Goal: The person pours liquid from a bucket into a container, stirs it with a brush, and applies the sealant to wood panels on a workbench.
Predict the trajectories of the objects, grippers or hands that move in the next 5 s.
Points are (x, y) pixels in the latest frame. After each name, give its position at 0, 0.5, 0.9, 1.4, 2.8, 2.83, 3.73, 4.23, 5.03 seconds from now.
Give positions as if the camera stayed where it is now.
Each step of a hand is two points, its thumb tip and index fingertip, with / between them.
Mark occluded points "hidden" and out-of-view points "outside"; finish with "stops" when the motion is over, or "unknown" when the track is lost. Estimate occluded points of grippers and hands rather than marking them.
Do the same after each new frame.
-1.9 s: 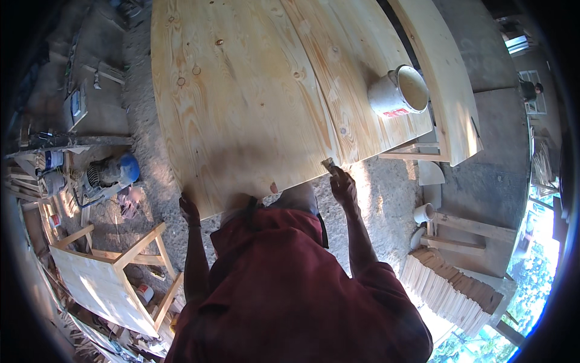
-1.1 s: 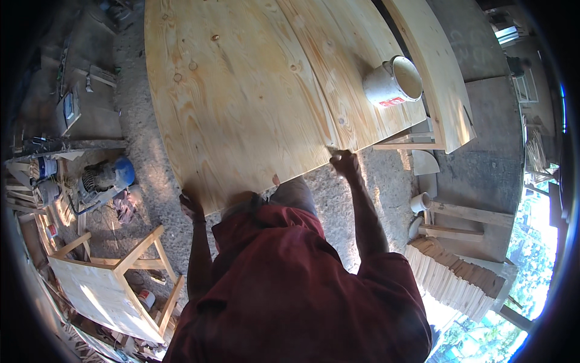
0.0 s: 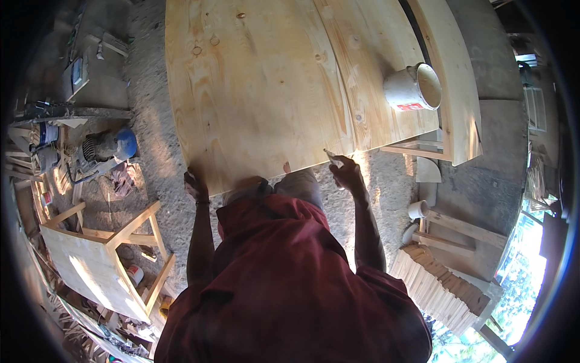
small flat brush-like applicator: (333, 159) (322, 156) (321, 152) (267, 175) (264, 173) (260, 172) (254, 175) (257, 165) (263, 165)
right hand: (332, 166)/(333, 159) (320, 167)/(321, 161) (315, 159)/(319, 156) (271, 186)/(267, 175) (266, 182)/(263, 167) (264, 181)/(260, 165) (258, 189)/(253, 170) (266, 179)/(262, 164) (261, 170)/(267, 168)

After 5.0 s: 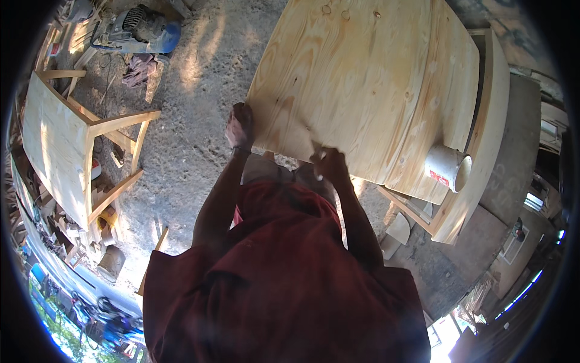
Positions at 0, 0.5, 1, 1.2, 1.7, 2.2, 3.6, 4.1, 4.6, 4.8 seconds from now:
small flat brush-like applicator: (318, 150) (326, 143) (270, 140) (270, 156) (264, 158) (265, 158) (287, 155) (277, 160) (271, 156) (276, 144)
left hand: (248, 108)/(244, 107) (247, 110)/(245, 105) (233, 156)/(233, 154) (226, 204)/(226, 204) (215, 235)/(219, 233) (165, 240)/(173, 237) (147, 235)/(151, 232) (147, 234)/(151, 230) stops
right hand: (315, 154)/(318, 154) (316, 155)/(323, 149) (270, 163)/(273, 144) (269, 181)/(270, 161) (257, 165)/(266, 152) (258, 163)/(270, 155) (292, 169)/(286, 150) (278, 172)/(278, 153) (264, 168)/(274, 157) (265, 153)/(278, 147)

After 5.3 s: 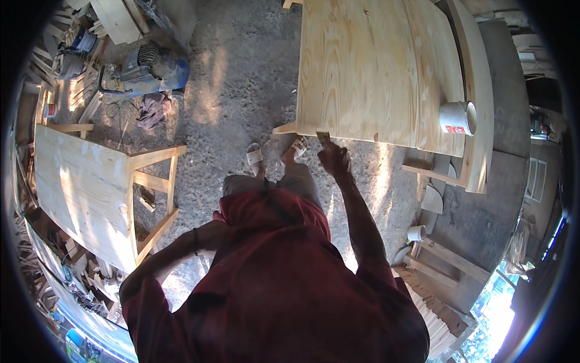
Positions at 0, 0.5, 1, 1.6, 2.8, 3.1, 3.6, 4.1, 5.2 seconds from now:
small flat brush-like applicator: (324, 140) (323, 143) (322, 146) (331, 154) (308, 132) (304, 134) (313, 118) (299, 132) (305, 104)
left hand: (229, 244)/(228, 240) (232, 245)/(232, 240) (229, 248)/(227, 244) (230, 242)/(230, 240) (233, 243)/(234, 238) (230, 242)/(230, 239) (225, 244)/(224, 241) (220, 238)/(223, 233) (182, 169)/(184, 167)
right hand: (322, 151)/(325, 136) (323, 155)/(324, 145) (321, 159)/(323, 145) (330, 165)/(330, 149) (308, 147)/(314, 134) (301, 144)/(309, 130) (304, 132)/(313, 125) (295, 140)/(301, 127) (292, 110)/(303, 109)

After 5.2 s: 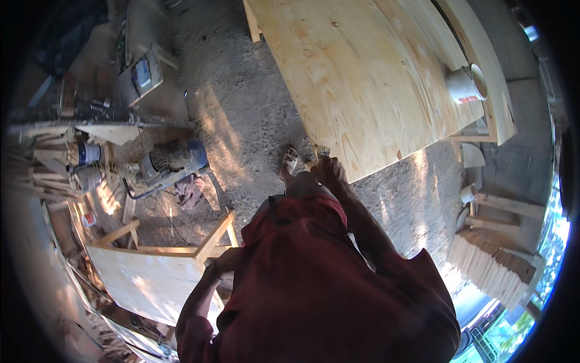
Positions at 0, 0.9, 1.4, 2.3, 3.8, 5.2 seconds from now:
small flat brush-like applicator: (323, 155) (319, 124) (315, 74) (325, 55) (325, 54) (293, 52)
left hand: (249, 261)/(248, 257) (193, 169)/(195, 167) (189, 115)/(197, 113) (189, 54)/(192, 52) (183, 35)/(191, 35) (228, 16)/(238, 22)
right hand: (315, 167)/(324, 160) (313, 127)/(318, 126) (309, 79)/(319, 73) (318, 53)/(322, 58) (314, 51)/(317, 57) (290, 51)/(294, 55)

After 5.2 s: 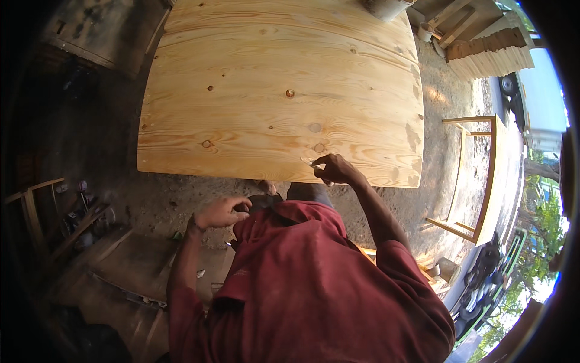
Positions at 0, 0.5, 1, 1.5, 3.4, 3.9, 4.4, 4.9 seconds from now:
small flat brush-like applicator: (315, 166) (320, 135) (321, 137) (318, 131) (410, 7) (387, 41) (371, 52) (363, 63)
left hand: (247, 221)/(251, 208) (268, 212)/(268, 212) (274, 213)/(272, 211) (267, 229)/(269, 222) (297, 201)/(294, 195) (283, 208)/(281, 206) (288, 199)/(285, 196) (290, 198)/(285, 194)
right hand: (318, 171)/(315, 165) (322, 151)/(322, 140) (319, 144)/(320, 143) (315, 141)/(317, 143) (400, 11)/(406, 12) (383, 48)/(387, 40) (369, 61)/(367, 59) (361, 67)/(362, 65)

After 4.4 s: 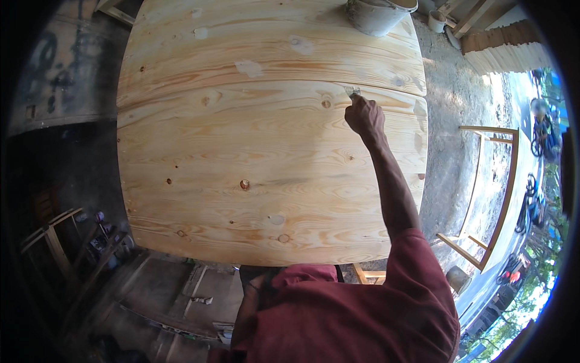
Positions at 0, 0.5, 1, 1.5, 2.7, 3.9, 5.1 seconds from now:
small flat brush-like applicator: (354, 95) (343, 115) (312, 126) (318, 121) hidden (397, 227) (361, 195)
white plastic bucket with red label: (381, 14) (381, 14) (381, 14) (381, 14) (370, 20) (366, 209) (366, 209)
right hand: (351, 111)/(351, 105) (340, 122)/(343, 115) (310, 131)/(310, 124) (316, 139)/(318, 125) (388, 4)/outside (391, 245)/(402, 229) (364, 202)/(368, 201)

